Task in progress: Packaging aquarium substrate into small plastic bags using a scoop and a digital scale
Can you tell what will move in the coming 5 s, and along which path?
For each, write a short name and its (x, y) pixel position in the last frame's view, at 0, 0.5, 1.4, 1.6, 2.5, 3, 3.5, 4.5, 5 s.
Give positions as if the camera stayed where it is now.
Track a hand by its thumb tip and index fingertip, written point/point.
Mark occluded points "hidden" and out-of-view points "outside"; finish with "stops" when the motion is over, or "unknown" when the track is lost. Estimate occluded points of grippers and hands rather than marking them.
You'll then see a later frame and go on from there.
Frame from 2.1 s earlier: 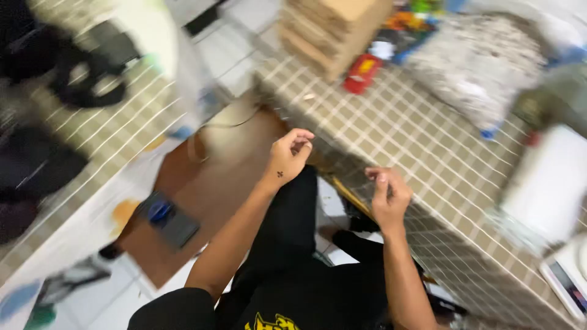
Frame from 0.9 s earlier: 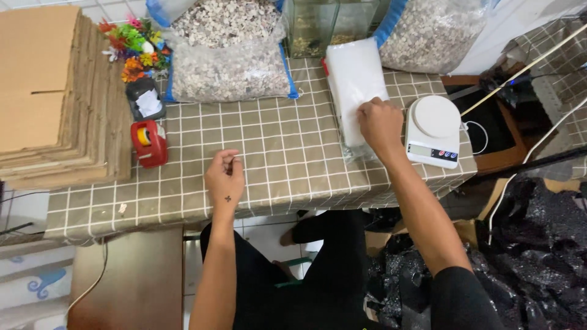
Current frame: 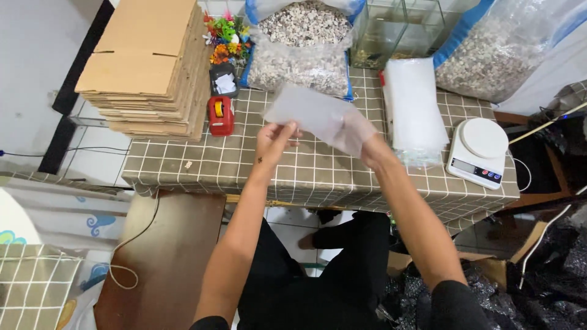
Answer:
small clear plastic bag: (316, 116) (311, 123) (320, 135) (319, 134) (317, 136) (312, 135) (321, 127) (339, 140) (342, 136)
light green plastic scoop: hidden hidden hidden hidden hidden (290, 68) (260, 116) (270, 71) (259, 40)
left hand: (294, 124)/(294, 125) (282, 122)/(284, 128) (308, 85)/(285, 58) outside outside (320, 77)/(284, 47) (250, 123)/(242, 116) (257, 97)/(252, 94) (256, 53)/(256, 69)
right hand: (353, 109)/(341, 112) (346, 132)/(344, 128) (350, 131)/(349, 141) (349, 132)/(348, 143) (342, 134)/(345, 144) (344, 133)/(343, 142) (356, 116)/(356, 125) (352, 131)/(355, 141) (357, 130)/(364, 144)

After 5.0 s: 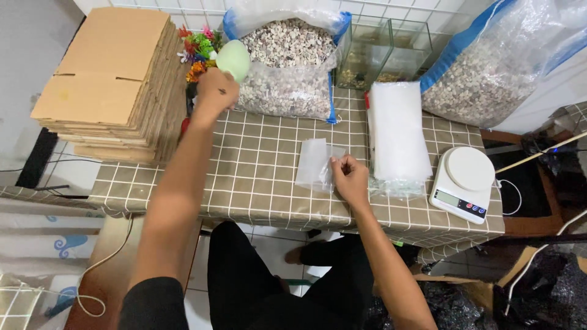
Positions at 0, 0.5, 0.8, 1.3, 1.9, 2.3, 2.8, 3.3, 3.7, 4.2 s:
small clear plastic bag: (317, 165) (318, 165) (319, 164) (321, 164) (321, 162) (320, 162) (319, 161) (318, 162) (335, 164) (344, 161)
light green plastic scoop: (232, 62) (253, 33) (271, 39) (301, 33) (275, 43) (269, 57) (284, 60) (287, 58) (282, 58) (278, 58)
left hand: (229, 76)/(230, 91) (249, 50)/(239, 40) (264, 56)/(258, 49) (298, 42)/(284, 45) (263, 42)/(253, 33) (266, 41)/(237, 38) (281, 54)/(264, 59) (288, 62)/(271, 64) (283, 62)/(268, 57) (277, 67)/(264, 57)
right hand: (334, 159)/(340, 175) (334, 159)/(338, 173) (334, 159)/(339, 173) (335, 158)/(341, 173) (337, 156)/(336, 165) (337, 158)/(334, 164) (335, 158)/(330, 159) (335, 157)/(332, 157) (344, 151)/(347, 155) (366, 145)/(359, 142)

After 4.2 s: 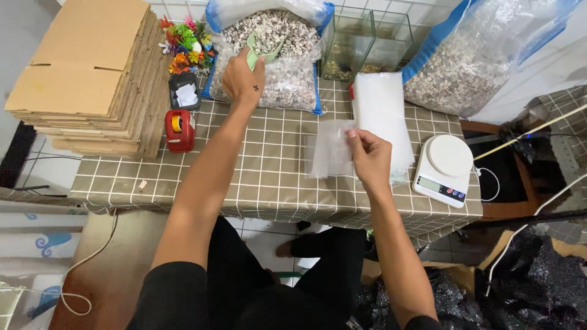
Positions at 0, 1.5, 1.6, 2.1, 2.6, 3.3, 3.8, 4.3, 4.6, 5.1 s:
small clear plastic bag: (330, 149) (316, 139) (316, 139) (318, 135) (322, 133) (321, 132) (300, 150) (295, 129) (302, 129) (302, 131)
light green plastic scoop: (263, 49) (249, 51) (249, 52) (250, 67) (252, 140) (254, 166) (262, 134) (257, 65) (254, 27) (270, 39)
left hand: (262, 57)/(249, 48) (243, 72)/(231, 59) (241, 73)/(230, 60) (242, 97)/(230, 82) (236, 167)/(226, 148) (236, 188)/(231, 168) (256, 142)/(251, 117) unknown
right hand: (351, 132)/(345, 130) (285, 167)/(284, 168) (285, 166)/(283, 167) (288, 157)/(288, 154) (290, 146)/(287, 142) (284, 140)/(280, 136) (291, 120)/(281, 124) (324, 95)/(332, 103) (338, 99)/(325, 90) (341, 122)/(319, 118)

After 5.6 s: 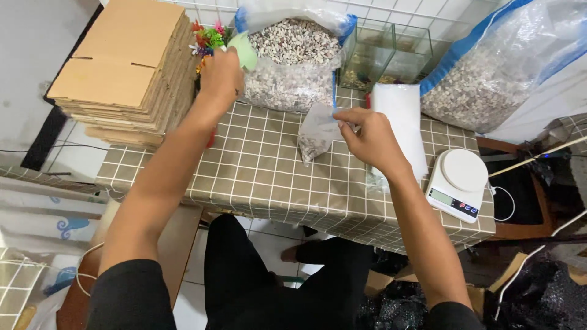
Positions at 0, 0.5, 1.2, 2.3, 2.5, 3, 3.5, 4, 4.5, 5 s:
small clear plastic bag: (317, 132) (322, 135) (323, 138) (328, 144) (327, 144) (331, 143) (332, 142) (332, 141) (335, 147) (344, 131)
light green plastic scoop: (242, 50) (259, 35) (288, 38) (313, 39) (307, 31) (265, 38) (288, 49) stops
left hand: (233, 69)/(230, 58) (246, 66)/(248, 41) (268, 57)/(277, 36) (296, 58)/(300, 34) (282, 46)/(294, 32) (254, 47)/(252, 28) (293, 26)/(280, 28) (306, 29)/(288, 11) (352, 121)/(327, 86) (325, 97)/(345, 65)
right hand: (341, 125)/(333, 116) (351, 125)/(339, 116) (358, 130)/(339, 119) (358, 136)/(340, 125) (359, 137)/(340, 126) (365, 134)/(346, 122) (363, 134)/(347, 123) (363, 136)/(348, 119) (360, 116)/(358, 116) (396, 90)/(384, 83)

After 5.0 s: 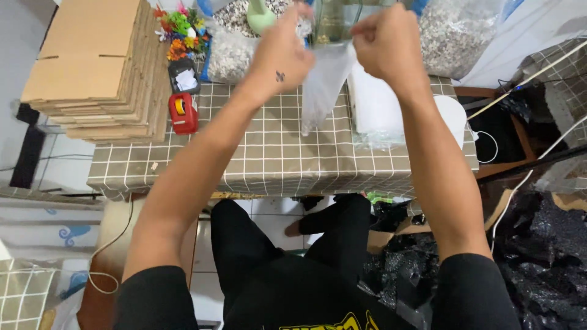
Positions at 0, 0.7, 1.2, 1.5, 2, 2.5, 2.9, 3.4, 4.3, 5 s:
small clear plastic bag: (324, 87) (314, 86) (396, 79) (489, 70) (537, 101) outside outside (537, 91) (485, 79) (487, 83)
left hand: (299, 55)/(313, 19) (304, 39)/(321, 12) (324, 36)/(328, 21) (295, 105)/(298, 96) (331, 118)/(334, 114) (428, 168)/(436, 155) (426, 183)/(435, 152) (335, 117)/(350, 99) (289, 118)/(288, 108) (288, 117)/(289, 108)
right hand: (367, 37)/(354, 33) (338, 126)/(351, 53) (395, 71)/(389, 81) (489, 60)/(489, 70) (542, 90)/(539, 98) (570, 131)/(578, 138) outside (538, 80)/(531, 85) (489, 73)/(481, 80) (484, 90)/(502, 79)

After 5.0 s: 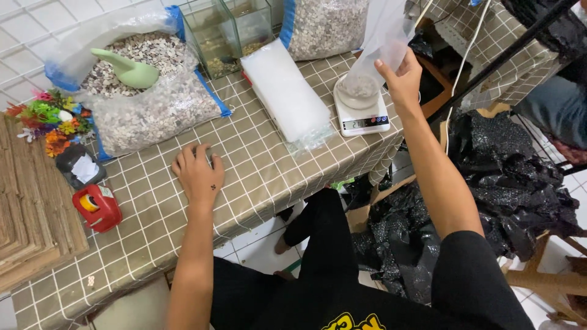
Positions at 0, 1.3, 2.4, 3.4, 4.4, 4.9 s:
small clear plastic bag: (378, 50) (173, 147) (122, 176) (130, 106) (108, 49) (120, 57)
light green plastic scoop: (131, 72) (131, 72) (92, 52) (190, 157) (181, 159) (181, 159)
left hand: (213, 157)/(209, 147) (212, 184)/(208, 191) (160, 199)/(159, 197) (150, 113)/(163, 126) (95, 30)/(107, 43) (108, 41)/(116, 49)
right hand: (377, 59)/(389, 41) (170, 149)/(171, 135) (77, 27)/(88, 37) (222, 168)/(217, 167) stops

